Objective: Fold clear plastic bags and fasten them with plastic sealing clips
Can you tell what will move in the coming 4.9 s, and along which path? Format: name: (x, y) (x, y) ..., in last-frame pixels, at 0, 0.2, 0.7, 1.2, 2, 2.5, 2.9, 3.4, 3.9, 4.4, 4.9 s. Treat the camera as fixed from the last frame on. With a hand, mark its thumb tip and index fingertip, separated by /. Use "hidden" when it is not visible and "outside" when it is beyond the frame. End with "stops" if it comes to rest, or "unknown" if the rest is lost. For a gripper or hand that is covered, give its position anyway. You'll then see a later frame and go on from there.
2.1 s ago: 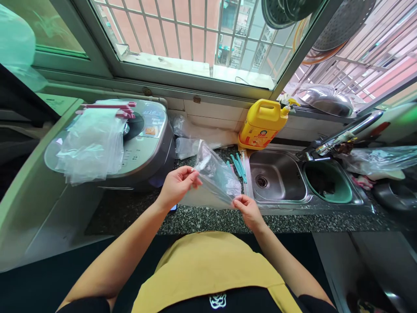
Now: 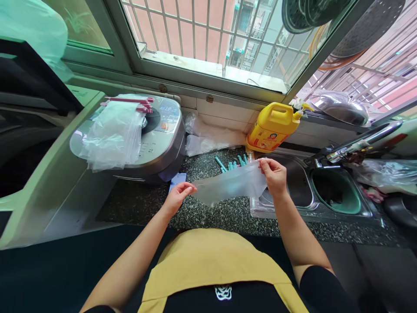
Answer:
clear plastic bag: (229, 184) (229, 180) (233, 171) (236, 190) (224, 211) (218, 211) (216, 204) (218, 182) (217, 177) (211, 181) (221, 184)
left hand: (195, 186)/(194, 188) (190, 177)/(189, 180) (182, 169)/(184, 171) (137, 196)/(148, 195) (227, 169)/(226, 172) (225, 172)/(227, 171) (219, 165)/(220, 169) (210, 159)/(213, 161) (205, 160)/(206, 161) (195, 159)/(197, 161) (191, 170)/(197, 163)
right hand: (260, 159)/(257, 160) (267, 158)/(265, 161) (279, 162)/(277, 164) (345, 208)/(329, 206) (237, 169)/(231, 170) (225, 178)/(222, 175) (228, 173)/(224, 164) (224, 221)/(226, 204) (232, 186)/(232, 188) (235, 183)/(235, 179) (249, 177)/(248, 181)

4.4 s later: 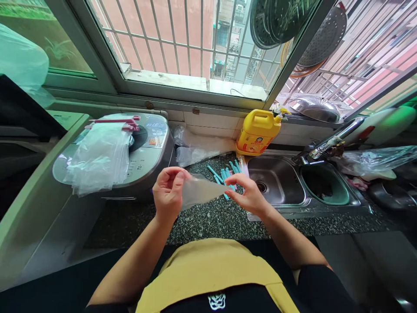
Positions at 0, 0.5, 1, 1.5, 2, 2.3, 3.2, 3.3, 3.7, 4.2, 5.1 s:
clear plastic bag: (201, 191) (211, 193) (218, 190) (223, 195) (215, 200) (222, 201) (213, 190) (213, 189) (212, 186) (216, 185) (217, 176)
left hand: (182, 172)/(185, 174) (180, 183)/(187, 175) (198, 183)/(197, 187) (200, 195)/(202, 197) (190, 189)/(190, 187) (218, 198)/(216, 192) (214, 173)/(213, 178) (212, 172)/(211, 178) (209, 173)/(208, 178) (209, 186)/(208, 176) (206, 189)/(204, 176)
right hand: (225, 191)/(225, 186) (237, 183)/(237, 187) (241, 182)/(240, 179) (243, 187)/(243, 190) (230, 192)/(229, 195) (226, 190)/(226, 194) (221, 198)/(222, 193) (226, 199)/(226, 193) (232, 194)/(231, 197) (219, 184)/(220, 189) (227, 178)/(229, 180)

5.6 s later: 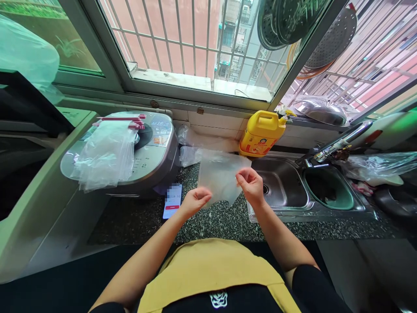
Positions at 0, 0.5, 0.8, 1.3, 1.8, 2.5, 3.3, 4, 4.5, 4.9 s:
clear plastic bag: (222, 178) (219, 183) (219, 177) (219, 175) (216, 175) (226, 168) (218, 170) (221, 173) (222, 181) (221, 176)
left hand: (214, 199)/(211, 197) (208, 171)/(206, 172) (208, 173)/(206, 175) (207, 172)/(207, 177) (212, 171)/(207, 154) (217, 152)/(218, 157) (213, 154)/(216, 157) (207, 169)/(205, 173) (217, 178)/(215, 184) (218, 178)/(217, 185)
right hand: (236, 175)/(238, 177) (232, 179)/(234, 177) (225, 176)/(228, 177) (227, 170)/(233, 179) (226, 173)/(233, 182) (220, 191)/(227, 176) (227, 188)/(242, 165) (236, 168)/(236, 172) (228, 177)/(228, 181) (221, 180)/(220, 182)

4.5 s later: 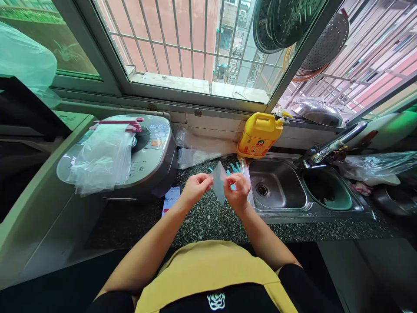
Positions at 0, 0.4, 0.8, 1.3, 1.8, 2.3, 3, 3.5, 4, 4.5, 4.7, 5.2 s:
clear plastic bag: (220, 183) (218, 178) (219, 180) (214, 193) (215, 191) (213, 188) (210, 190) (212, 190) (212, 188) (208, 192) (211, 194) (209, 199)
left hand: (214, 180)/(212, 186) (216, 180)/(215, 187) (213, 180)/(211, 189) (208, 187)/(206, 196) (209, 179)/(207, 184) (217, 176)/(216, 178) (216, 176)/(214, 181) (207, 179)/(210, 169) (213, 179)/(210, 179) (211, 183)/(209, 186) (212, 192)/(209, 191) (208, 194)/(208, 198)
right hand: (226, 179)/(225, 183) (219, 182)/(217, 184) (216, 189)/(218, 183) (221, 186)/(223, 186) (220, 187)/(220, 179) (213, 184)/(213, 180) (215, 196)/(216, 184) (218, 185)/(217, 188) (215, 187)/(214, 181) (213, 197)/(212, 191) (214, 194)/(214, 197) (232, 181)/(232, 182)

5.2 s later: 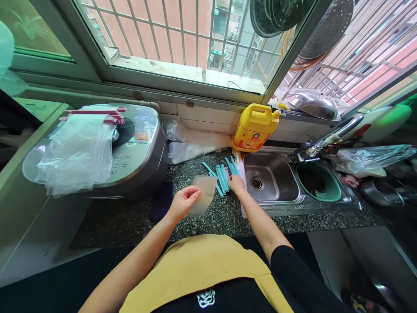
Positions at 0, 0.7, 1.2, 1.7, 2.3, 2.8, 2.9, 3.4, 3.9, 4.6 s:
clear plastic bag: (203, 195) (195, 201) (200, 197) (201, 194) (196, 197) (198, 203) (197, 203) (193, 198) (196, 200) (207, 191)
pink sealing clip: (229, 173) (230, 171) (204, 182) (200, 190) (191, 205) (187, 207) (186, 208) (182, 203) (200, 206) (197, 191)
left hand: (201, 191)/(201, 194) (195, 191)/(195, 195) (202, 194)/(202, 196) (195, 197)/(204, 197) (195, 186)/(196, 198) (194, 188)/(194, 200) (194, 188)/(195, 199) (192, 186)/(192, 200) (189, 185)/(195, 195) (207, 205)/(208, 207)
right hand: (227, 176)/(227, 176) (232, 176)/(230, 175) (212, 192)/(212, 192) (214, 191)/(212, 190) (216, 195)/(211, 193) (216, 197)/(212, 194) (216, 197)/(213, 194) (220, 194)/(216, 189) (226, 195)/(225, 193) (213, 182)/(215, 185)

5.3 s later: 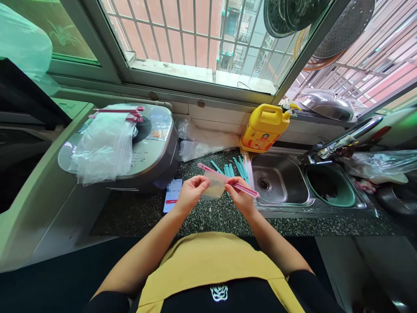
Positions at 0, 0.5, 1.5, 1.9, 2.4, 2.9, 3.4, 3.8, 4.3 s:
clear plastic bag: (214, 185) (213, 189) (213, 187) (216, 188) (219, 188) (219, 192) (220, 197) stops
pink sealing clip: (228, 181) (228, 181) (212, 178) (215, 181) (218, 182) (219, 186) (220, 192) stops
left hand: (212, 181)/(209, 184) (212, 179)/(209, 180) (208, 176)/(208, 178) (212, 182)/(212, 182) (213, 186)/(212, 185) (209, 189)/(209, 188) (217, 196)/(218, 193) (216, 196)/(216, 191) (215, 193)/(216, 191)
right hand: (225, 184)/(227, 184) (226, 183)/(227, 185) (230, 186)/(223, 177) (226, 184)/(226, 174) (230, 183)/(231, 173) (230, 190)/(230, 185) (231, 194)/(228, 193) (231, 194)/(227, 196) (230, 194)/(227, 196)

